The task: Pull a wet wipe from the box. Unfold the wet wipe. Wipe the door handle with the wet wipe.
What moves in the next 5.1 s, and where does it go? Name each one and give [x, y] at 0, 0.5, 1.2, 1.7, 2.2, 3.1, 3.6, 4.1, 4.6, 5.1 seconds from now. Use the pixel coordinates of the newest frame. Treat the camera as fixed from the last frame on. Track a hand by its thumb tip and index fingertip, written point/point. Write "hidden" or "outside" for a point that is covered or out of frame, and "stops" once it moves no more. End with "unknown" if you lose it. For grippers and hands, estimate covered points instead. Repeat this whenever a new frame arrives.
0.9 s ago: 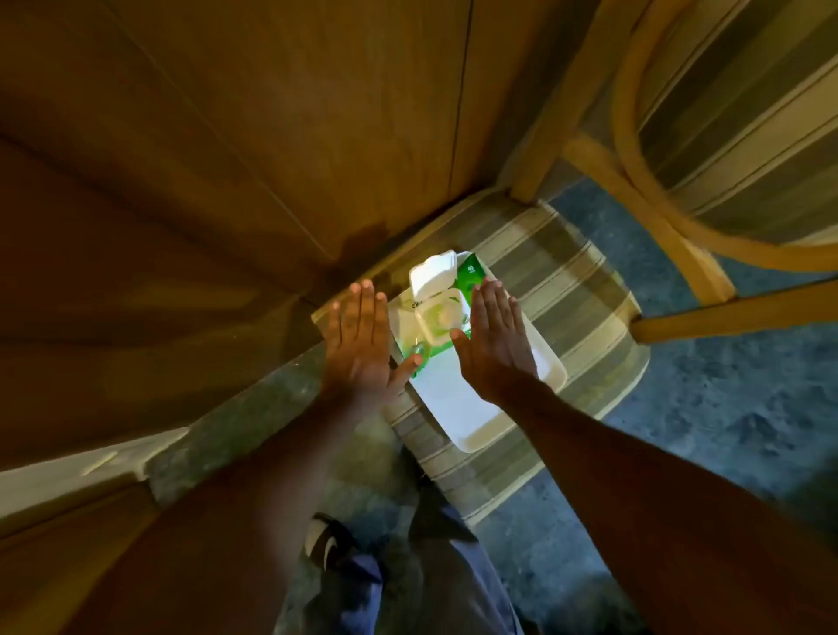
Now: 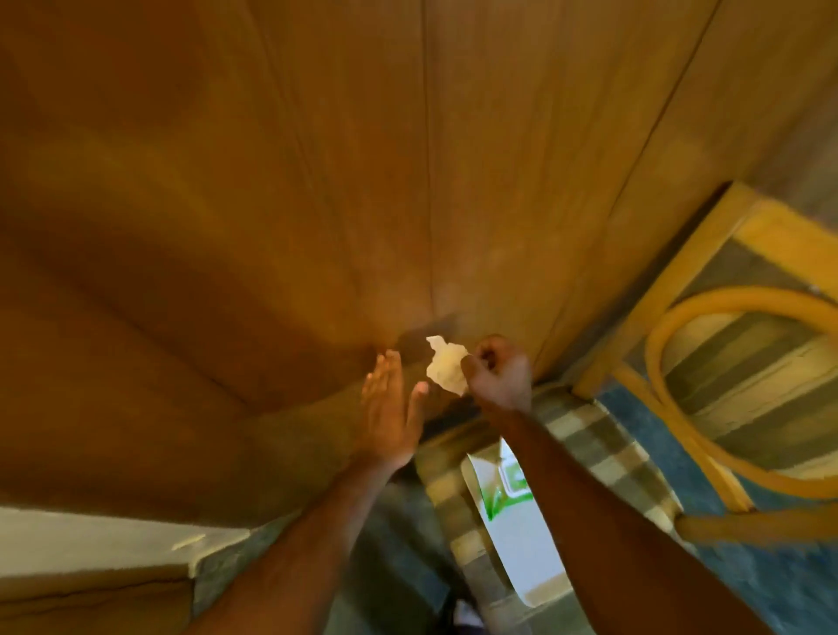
white wet wipe: [448, 365] outside outside outside outside outside outside outside outside outside
left hand: [411, 378]/[388, 349] outside unknown
right hand: [459, 354]/[462, 354] outside outside unknown

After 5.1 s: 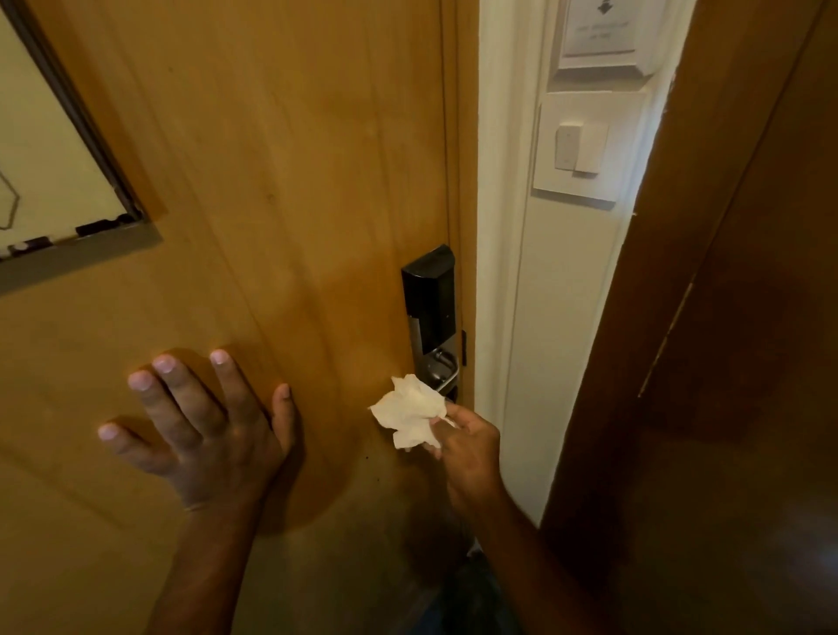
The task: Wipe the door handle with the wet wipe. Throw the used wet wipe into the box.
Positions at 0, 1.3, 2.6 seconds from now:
white wet wipe: [410, 411] [594, 369] hidden
left hand: [277, 384]/[202, 347] [450, 368]/[409, 300] outside
right hand: [429, 418]/[435, 402] [611, 354]/[638, 349] outside

